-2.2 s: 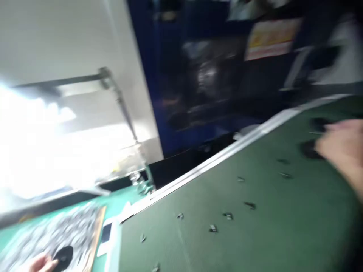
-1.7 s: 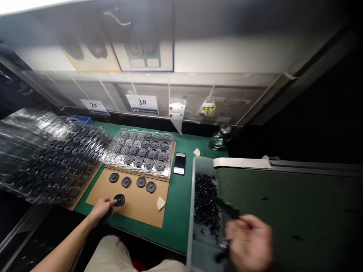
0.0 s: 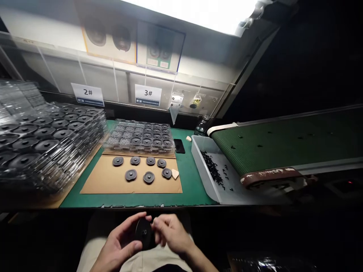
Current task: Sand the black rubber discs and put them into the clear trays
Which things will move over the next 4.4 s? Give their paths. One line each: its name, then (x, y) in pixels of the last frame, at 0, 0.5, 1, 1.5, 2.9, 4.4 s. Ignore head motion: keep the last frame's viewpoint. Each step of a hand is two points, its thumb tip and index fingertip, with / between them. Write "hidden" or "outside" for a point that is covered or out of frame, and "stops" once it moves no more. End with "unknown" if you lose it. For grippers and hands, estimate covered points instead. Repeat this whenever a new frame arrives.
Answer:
black rubber disc: (143, 233) (128, 216) (128, 188) (136, 200) (133, 202) (130, 207)
cream sanding sponge: (175, 174) (175, 175) (143, 187) (152, 193) (145, 204) (140, 203)
left hand: (140, 241)/(144, 214) (127, 216)/(130, 205) (130, 185)/(129, 182) (133, 199)/(135, 190) (125, 197)/(131, 189) (124, 201)/(130, 194)
right hand: (155, 215)/(155, 230) (176, 175)/(178, 174) (146, 189)/(146, 186) (153, 190)/(152, 191) (148, 204)/(144, 205) (142, 203)/(138, 205)

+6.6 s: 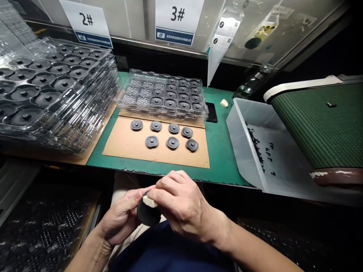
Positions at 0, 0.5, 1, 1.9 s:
black rubber disc: (149, 212) (148, 180) (150, 198) (141, 199)
cream sanding sponge: (150, 201) (152, 187) (151, 188) (152, 215)
left hand: (145, 191)/(158, 187) (149, 196)/(139, 170) (143, 204)/(149, 177) (150, 198)/(146, 187)
right hand: (159, 203)/(150, 200) (154, 191)/(158, 201) (157, 190)/(155, 188) (150, 201)/(151, 216)

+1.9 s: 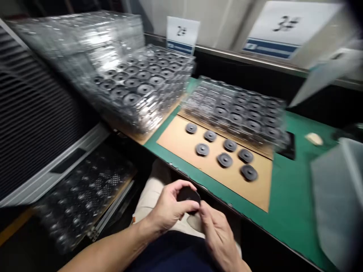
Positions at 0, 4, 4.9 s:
black rubber disc: (191, 128) (201, 188) (206, 203)
cream sanding sponge: (196, 221) (295, 268) (232, 216)
left hand: (200, 205)/(195, 191) (199, 190)/(199, 173) (205, 201)/(202, 180)
right hand: (198, 208)/(193, 222) (277, 247)/(257, 217) (237, 221)/(227, 215)

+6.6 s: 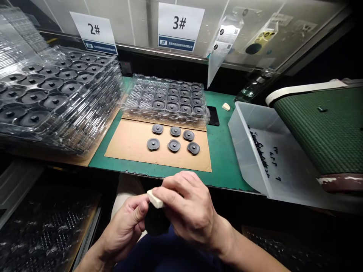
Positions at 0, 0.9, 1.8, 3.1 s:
black rubber disc: (157, 219) (151, 203) (146, 199) (141, 191)
cream sanding sponge: (155, 199) (155, 192) (155, 191) (157, 171)
left hand: (150, 198)/(165, 196) (140, 189)/(152, 181) (141, 189)/(151, 181) (133, 197)/(134, 173)
right hand: (164, 202)/(154, 196) (163, 202)/(157, 201) (160, 194)/(157, 198) (159, 177)/(153, 167)

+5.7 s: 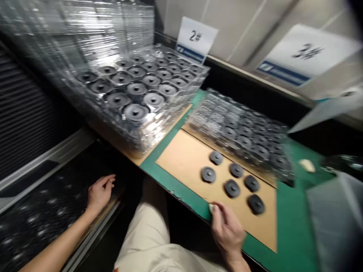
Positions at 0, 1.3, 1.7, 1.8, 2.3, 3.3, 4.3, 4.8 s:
black rubber disc: (208, 175) hidden outside (217, 257) (220, 268) (208, 264) outside (208, 265)
cream sanding sponge: (212, 208) hidden outside (234, 262) outside outside outside outside

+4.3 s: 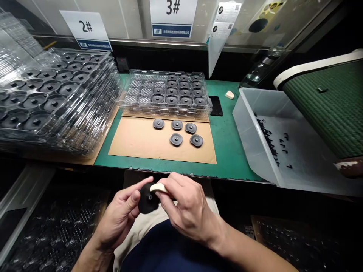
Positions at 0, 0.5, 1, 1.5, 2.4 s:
black rubber disc: (149, 198) (145, 194) (142, 186) (145, 210) (140, 189)
cream sanding sponge: (158, 188) (159, 185) (155, 189) (144, 200) (151, 180)
left hand: (139, 189)/(149, 178) (136, 190)/(143, 175) (137, 194)/(134, 171) (138, 190)/(150, 192) (133, 197)/(131, 173)
right hand: (161, 193)/(159, 196) (158, 190)/(160, 198) (155, 186)/(161, 197) (151, 199)/(144, 198) (151, 183)/(157, 189)

